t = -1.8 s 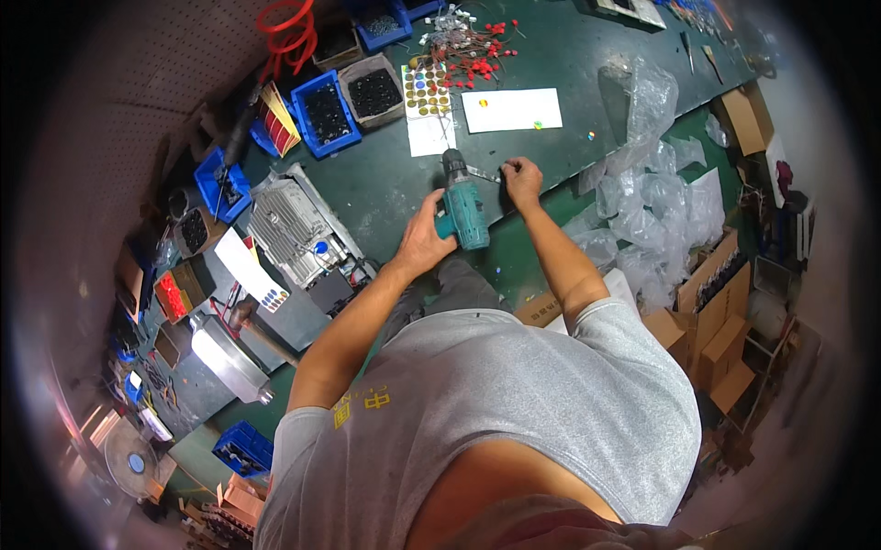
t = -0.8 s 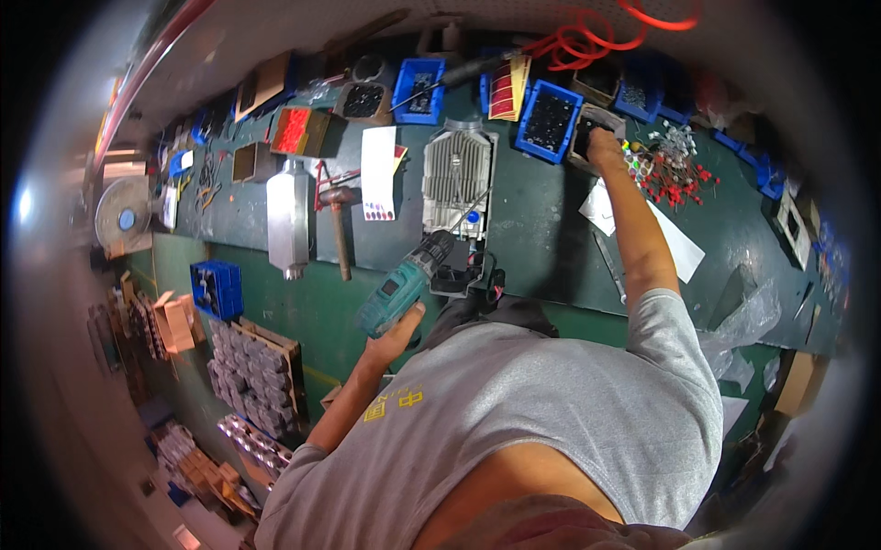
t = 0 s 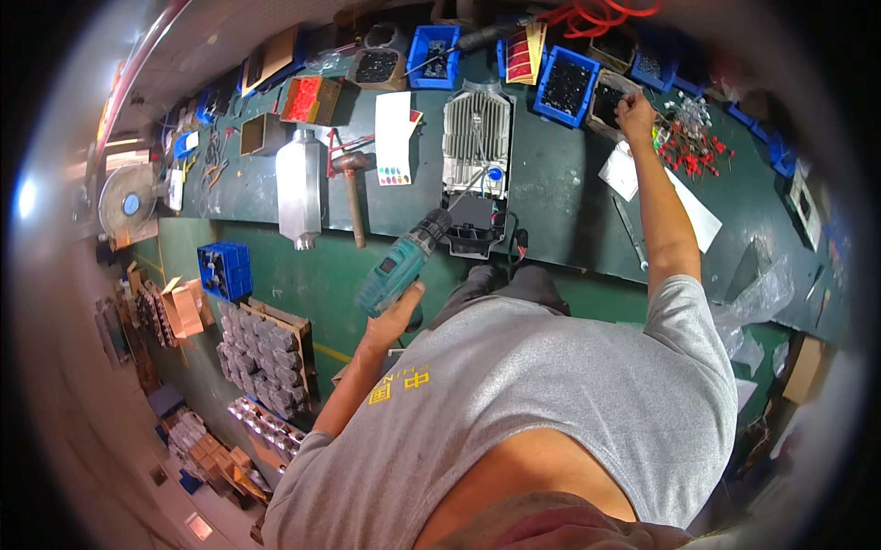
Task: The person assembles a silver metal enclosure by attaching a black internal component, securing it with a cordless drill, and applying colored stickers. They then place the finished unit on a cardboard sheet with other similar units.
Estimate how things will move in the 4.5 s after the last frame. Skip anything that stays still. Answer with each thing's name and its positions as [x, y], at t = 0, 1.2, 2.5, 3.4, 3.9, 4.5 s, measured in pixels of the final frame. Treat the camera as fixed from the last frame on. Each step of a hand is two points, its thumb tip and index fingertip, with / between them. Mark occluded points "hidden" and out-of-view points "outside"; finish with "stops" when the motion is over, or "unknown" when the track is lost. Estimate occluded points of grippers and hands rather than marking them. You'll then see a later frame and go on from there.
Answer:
teal cordless drill: [395, 271] [355, 256] [394, 184] [414, 170] [388, 167] [415, 211]
small black screw: [619, 107] [497, 209] hidden hidden hidden hidden
left hand: [419, 285]/[417, 277] [375, 276]/[383, 260] [373, 216]/[379, 184] [393, 201]/[396, 178] [391, 212]/[402, 171] [404, 221]/[402, 194]
right hand: [622, 100]/[623, 98] [507, 206]/[505, 200] [492, 229]/[483, 207] [489, 229]/[481, 208] [493, 228]/[483, 208] [533, 234]/[538, 227]

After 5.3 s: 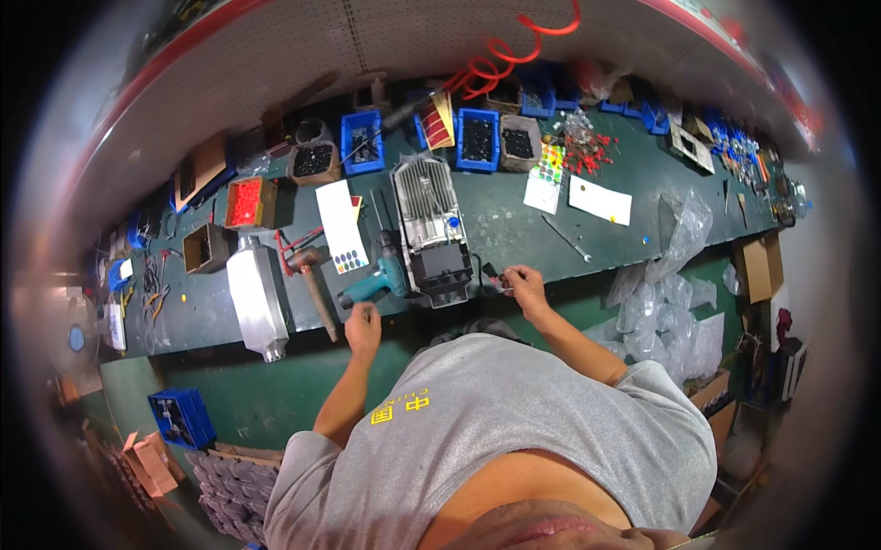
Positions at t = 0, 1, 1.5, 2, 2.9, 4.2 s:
small red rubber clip: hidden hidden hidden hidden [295, 185] [428, 219]
left hand: [376, 309]/[372, 310] [295, 278]/[293, 275] [254, 215]/[255, 216] [259, 209]/[259, 208] [296, 189]/[298, 184] [428, 233]/[431, 217]
right hand: [507, 270]/[503, 272] [520, 261]/[519, 270] [555, 330]/[556, 336] [543, 335]/[545, 339] [453, 224]/[450, 227] [435, 222]/[437, 230]

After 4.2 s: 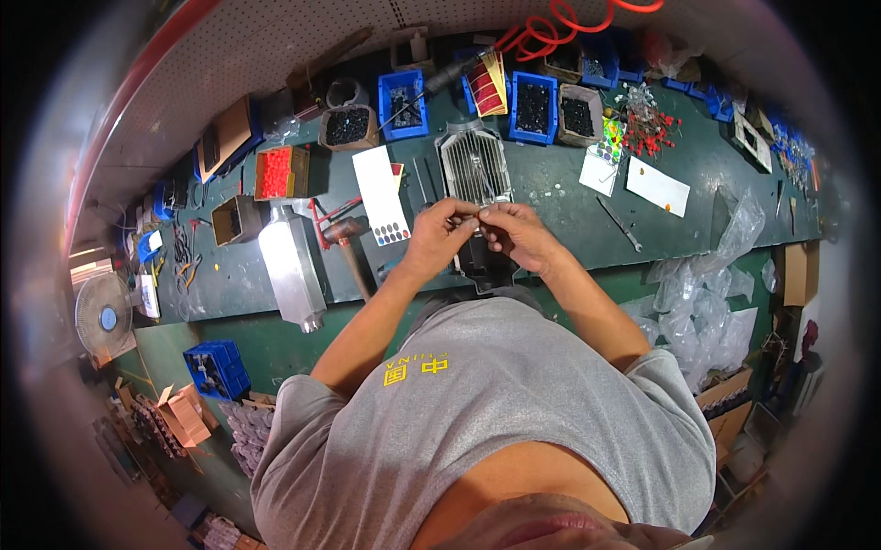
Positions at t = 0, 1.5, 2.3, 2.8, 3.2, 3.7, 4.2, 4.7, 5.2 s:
small red rubber clip: [478, 213] [446, 176] [440, 153] stops
small red rubber clip: hidden hidden hidden [485, 182] [482, 183] [488, 199] [490, 199] [508, 145] [501, 148]
left hand: [476, 225]/[480, 207] [445, 172]/[445, 178] [447, 156]/[438, 162] [481, 187]/[481, 175] [484, 193]/[483, 181] [485, 208]/[485, 197] [486, 207]/[484, 196] [498, 154]/[489, 146] [474, 193]/[469, 188]
right hand: [484, 214]/[486, 221] [455, 176]/[450, 175] [473, 157]/[465, 158] [513, 149]/[479, 156] [493, 180]/[481, 183] [494, 198]/[489, 202] [492, 194]/[494, 206] [502, 147]/[509, 152] [502, 145]/[504, 150]

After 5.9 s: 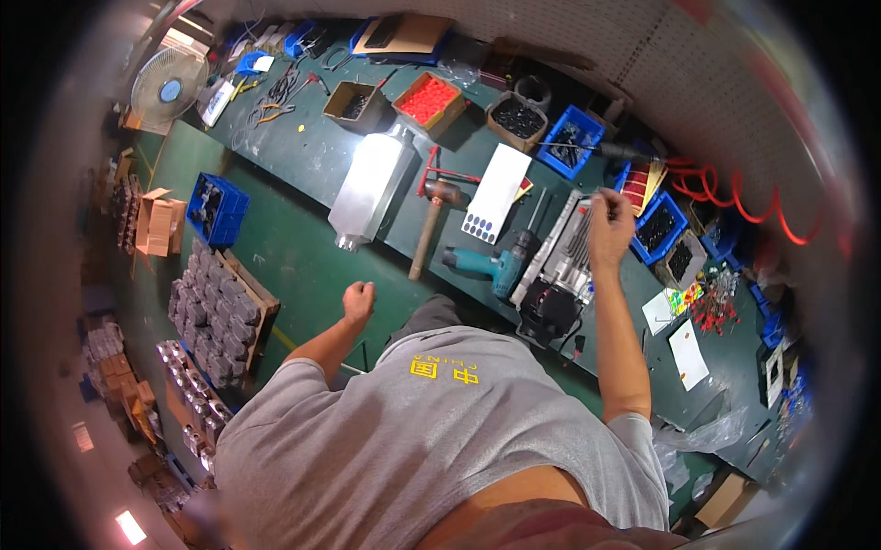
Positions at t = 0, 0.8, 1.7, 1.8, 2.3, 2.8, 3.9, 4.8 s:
silver metal enclosure cover: [372, 187] [370, 190] [429, 266] [447, 284] [472, 321] [569, 286] [580, 274] [586, 273]
left hand: [372, 283]/[372, 292] [342, 243]/[355, 250] [352, 273]/[369, 276] [366, 288]/[380, 291] [380, 313]/[395, 316] [479, 330]/[483, 331] [524, 328]/[522, 330] [534, 341]/[508, 317]
right hand: [596, 198]/[600, 195] [402, 140]/[414, 136] [475, 262]/[477, 236] [498, 282]/[499, 256] [527, 320]/[530, 295] [627, 221]/[625, 191] [604, 185]/[602, 172] [629, 220]/[626, 208]

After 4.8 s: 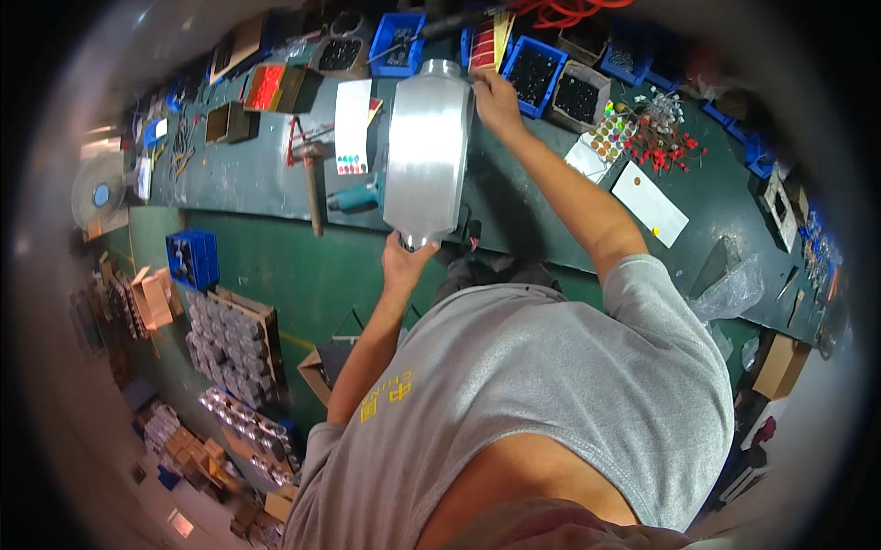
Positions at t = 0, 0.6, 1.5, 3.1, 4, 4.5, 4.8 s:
teal cordless drill: [361, 198] [361, 198] [361, 198] [368, 184] [369, 191] [262, 265] [272, 305]
black cover screw: hidden hidden hidden hidden [359, 98] [383, 243] [397, 256]
left hand: [434, 246]/[405, 232] [441, 243]/[406, 233] [435, 245]/[409, 233] [361, 209]/[357, 181] [370, 209]/[373, 178] [287, 276]/[287, 266] [295, 310]/[297, 298]
right hand: [476, 81]/[471, 71] [484, 175]/[477, 170] [518, 140]/[512, 135] [372, 50]/[368, 44] [362, 92]/[362, 89] [390, 244]/[389, 239] [404, 256]/[401, 259]

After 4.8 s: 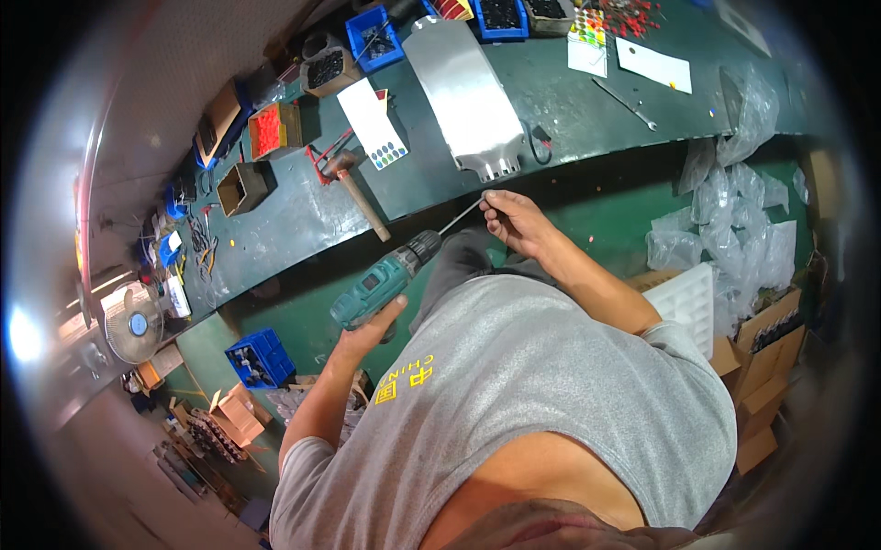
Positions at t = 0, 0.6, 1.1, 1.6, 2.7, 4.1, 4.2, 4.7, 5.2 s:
teal cordless drill: [376, 287] [350, 276] [366, 250] [373, 200] [408, 155] [399, 50] [394, 44] outside outside
black cover screw: [483, 198] [466, 199] [455, 171] [460, 171] hidden hidden hidden hidden hidden
black cover screw: hidden hidden hidden hidden hidden [504, 45] [503, 44] [472, 31] [461, 40]
left hand: [401, 302]/[398, 288] [373, 291]/[371, 277] [389, 260]/[386, 249] [386, 223]/[382, 199] [406, 191]/[406, 165] [420, 105]/[420, 102] [413, 100]/[415, 99] [402, 32]/[392, 35] outside
right hand: [491, 193]/[489, 199] [469, 189]/[471, 199] [461, 172]/[457, 172] [496, 172]/[496, 186] [499, 166]/[507, 184] [512, 41]/[498, 43] [511, 42]/[498, 43] [480, 33]/[471, 34] [473, 44]/[459, 39]

